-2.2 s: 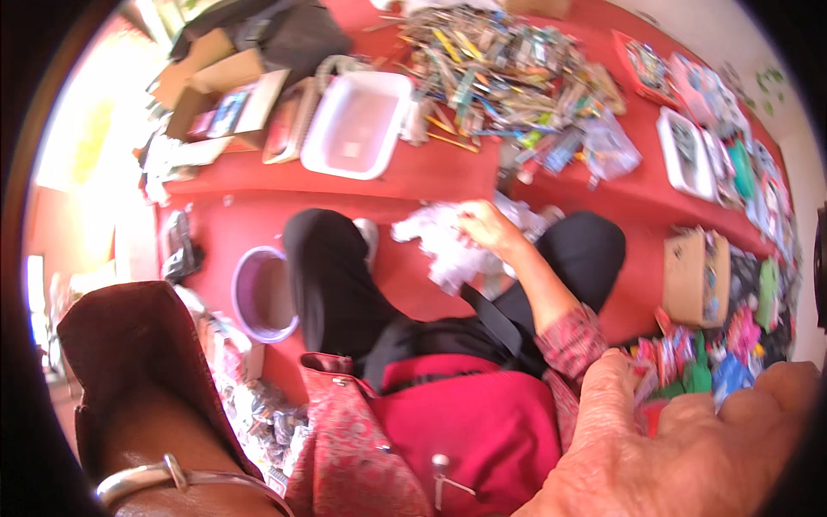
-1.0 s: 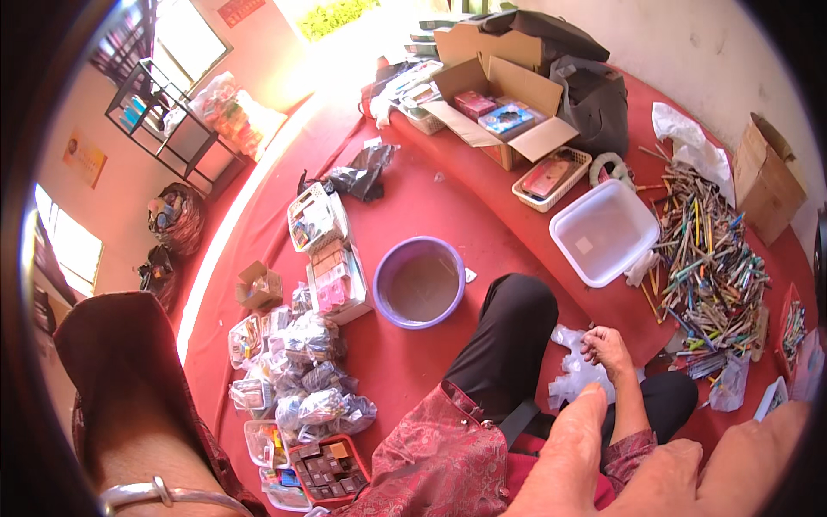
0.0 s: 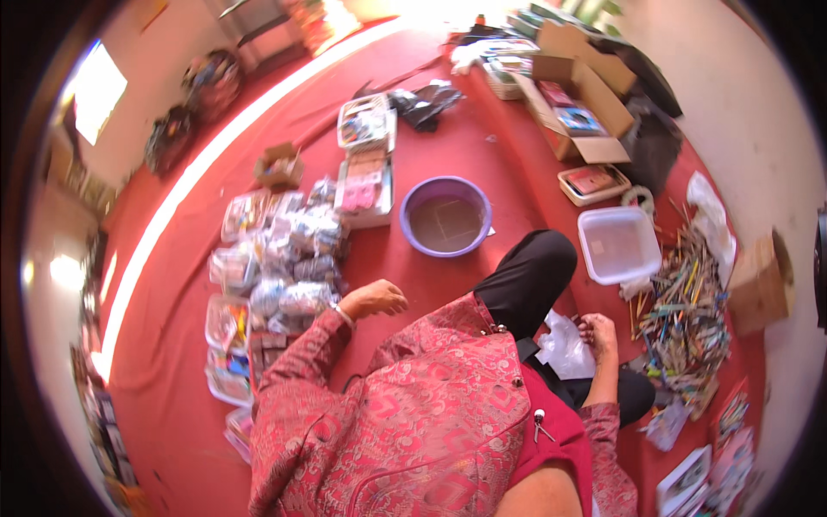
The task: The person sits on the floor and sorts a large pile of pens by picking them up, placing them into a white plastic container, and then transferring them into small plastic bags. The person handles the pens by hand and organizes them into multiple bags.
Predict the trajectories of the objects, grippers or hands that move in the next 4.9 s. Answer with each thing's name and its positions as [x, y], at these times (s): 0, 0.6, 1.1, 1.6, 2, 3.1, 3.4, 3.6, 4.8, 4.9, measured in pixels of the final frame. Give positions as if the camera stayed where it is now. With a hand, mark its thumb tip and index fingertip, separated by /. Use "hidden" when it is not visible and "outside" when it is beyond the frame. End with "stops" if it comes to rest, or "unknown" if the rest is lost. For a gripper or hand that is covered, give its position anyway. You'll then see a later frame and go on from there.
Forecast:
red basket of small brown boxes: [269, 355] [269, 355] [269, 355] [269, 355] [269, 355] [269, 355] [269, 355] [269, 355] [290, 333] [291, 361]
white box of pink packets: [364, 187] [364, 187] [364, 187] [364, 187] [369, 182] [369, 148] [326, 188] stops
left hand: [406, 303]/[408, 308] [413, 330]/[411, 332] [414, 348]/[412, 349] [366, 260]/[364, 269] [360, 213]/[364, 232] [365, 178]/[371, 191] [383, 212]/[384, 210] [380, 289]/[381, 291] [329, 390]/[338, 389] [325, 371]/[334, 369]
right hand: [590, 317]/[585, 319] [596, 322]/[591, 325] [595, 328]/[592, 331] [595, 319]/[590, 321] [603, 337]/[599, 338] [611, 324]/[606, 325] [611, 334]/[606, 336] [596, 328]/[592, 331] [608, 318]/[605, 317] [618, 329]/[615, 327]

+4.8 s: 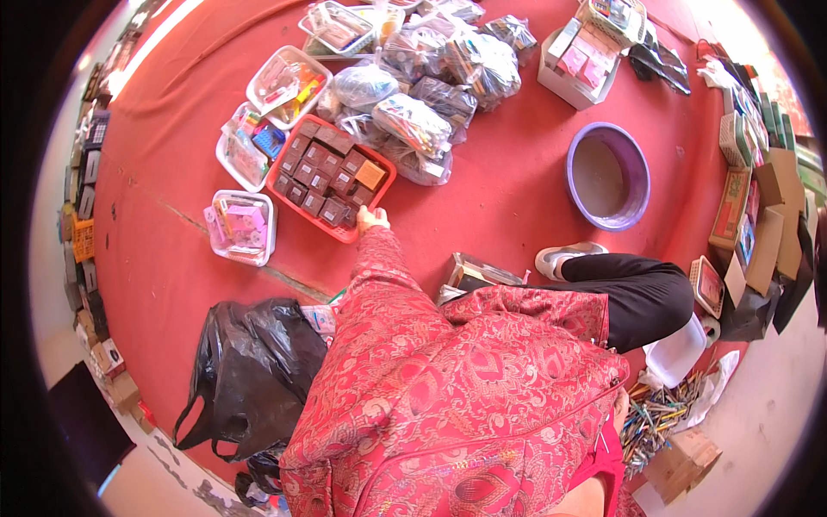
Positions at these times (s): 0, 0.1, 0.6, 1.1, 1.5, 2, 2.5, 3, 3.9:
red basket of small brown boxes: [331, 178] [317, 212] [311, 234] [305, 237] [311, 227] [309, 220] [288, 226] [326, 194] [326, 194]
clear bag filled with colorful pens: [412, 124] [412, 124] [412, 124] [412, 124] [412, 124] [412, 124] [412, 124] [403, 139] [369, 176]
left hand: [341, 259]/[350, 259] [347, 235]/[355, 235] [332, 274]/[338, 271] [352, 257]/[346, 231] [356, 239]/[353, 223] [355, 237]/[338, 216] [326, 235]/[313, 218] [394, 154]/[388, 119] [374, 173]/[381, 164]
right hand: [633, 364]/[630, 360] [631, 377]/[629, 373] [630, 374]/[627, 372] [630, 369]/[627, 368] [621, 381]/[617, 380] [632, 386]/[627, 384] [638, 390]/[634, 389] [635, 386]/[631, 384] [628, 379]/[624, 377]

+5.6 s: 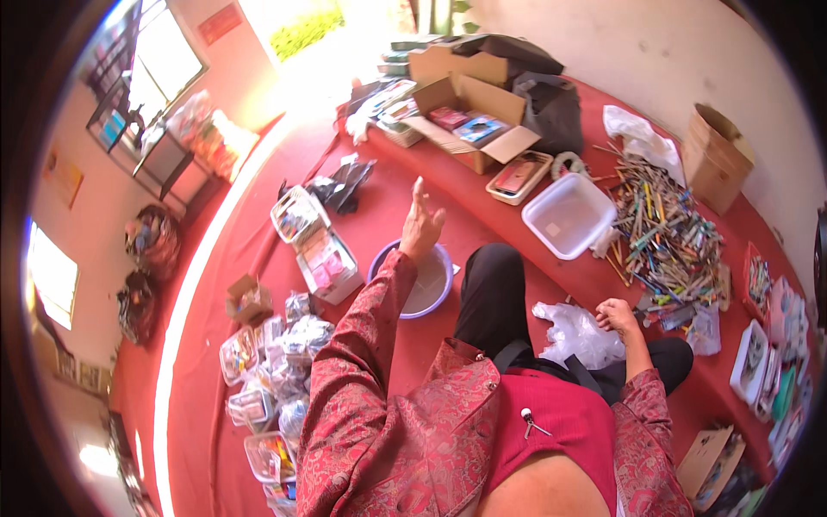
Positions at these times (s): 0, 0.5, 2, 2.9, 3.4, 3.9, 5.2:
clear empty plastic bag: hidden hidden [596, 353] [670, 254] [665, 256] [662, 255] [676, 292]
left hand: [445, 216]/[420, 181] [622, 221]/[615, 209] [655, 268]/[655, 272] [660, 241]/[665, 245] [643, 229]/[649, 227] [635, 224]/[645, 224] [667, 283]/[669, 280]
right hand: [601, 307]/[599, 311] [597, 355]/[600, 352] [603, 363]/[602, 365] [683, 270]/[676, 269] [705, 289]/[700, 290] [687, 268]/[683, 267] [698, 278]/[695, 276]

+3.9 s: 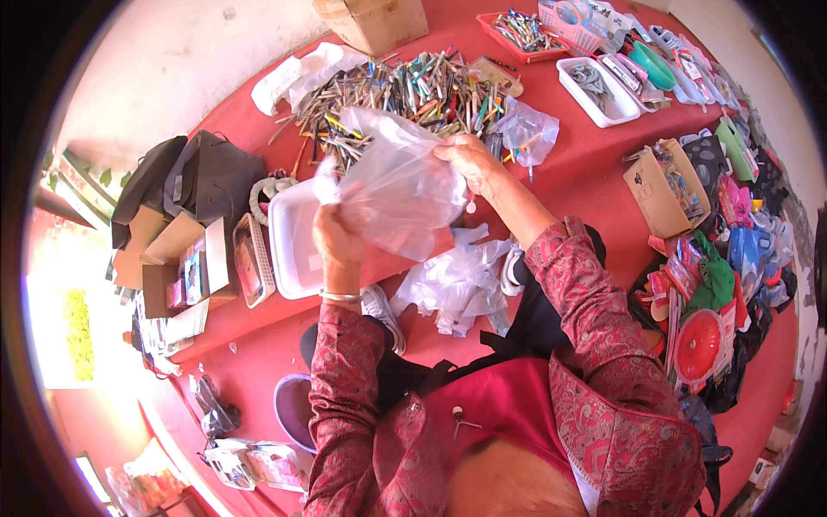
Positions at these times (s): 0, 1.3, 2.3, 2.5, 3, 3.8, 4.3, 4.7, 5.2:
clear empty plastic bag: [394, 181] [448, 196] [433, 196] [429, 191] [405, 178] [409, 182] [405, 185] [423, 175] [450, 198]
left hand: [335, 203]/[345, 185] [431, 200]/[430, 189] [373, 184]/[374, 191] [370, 180]/[367, 177] [432, 205]/[398, 163] [423, 222]/[384, 166] [422, 231]/[393, 168] [392, 210]/[346, 164] [390, 192]/[361, 164]
right hand: [433, 151]/[430, 153] [452, 157]/[446, 161] [488, 110]/[492, 114] [505, 94]/[510, 105] [417, 174]/[411, 184] [412, 178]/[413, 187] [414, 179]/[409, 173] [469, 127]/[461, 126] [440, 142]/[436, 135]

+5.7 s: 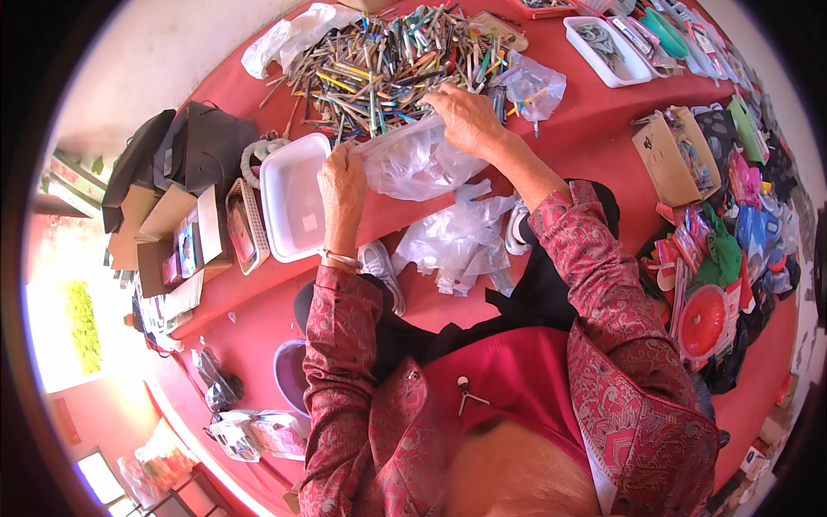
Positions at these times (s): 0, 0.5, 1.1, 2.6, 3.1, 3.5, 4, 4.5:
clear empty plastic bag: [416, 159] [394, 156] [401, 144] [403, 156] [438, 113] [431, 117] [410, 112] [439, 104]
left hand: [349, 155]/[355, 152] [327, 157]/[334, 140] [324, 169]/[318, 169] [370, 194]/[361, 180] [417, 222]/[401, 193] [374, 150]/[385, 172] [329, 164]/[338, 177] [434, 166]/[388, 140]
right hand: [450, 117]/[428, 102] [468, 126]/[460, 113] [475, 89]/[477, 83] [405, 131]/[405, 121] [459, 60]/[454, 53] [439, 57]/[421, 48] [454, 54]/[467, 30] [414, 104]/[434, 44]

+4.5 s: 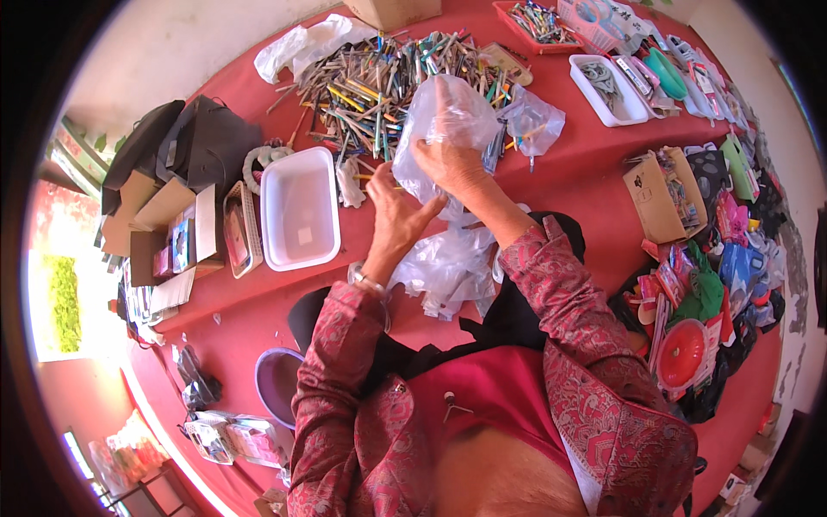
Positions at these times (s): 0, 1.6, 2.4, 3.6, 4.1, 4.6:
clear empty plastic bag: [443, 136] [387, 220] [434, 215] [442, 192] [422, 190] [375, 141]
left hand: [432, 194]/[391, 164] [333, 202]/[343, 186] [326, 344]/[329, 339] [347, 367]/[315, 358] [302, 356]/[299, 351] [325, 201]/[330, 200]
right hand: [421, 133]/[446, 78] [393, 187]/[392, 182] [418, 143]/[418, 140] [458, 136]/[459, 145] [426, 128]/[422, 132] [353, 217]/[336, 208]

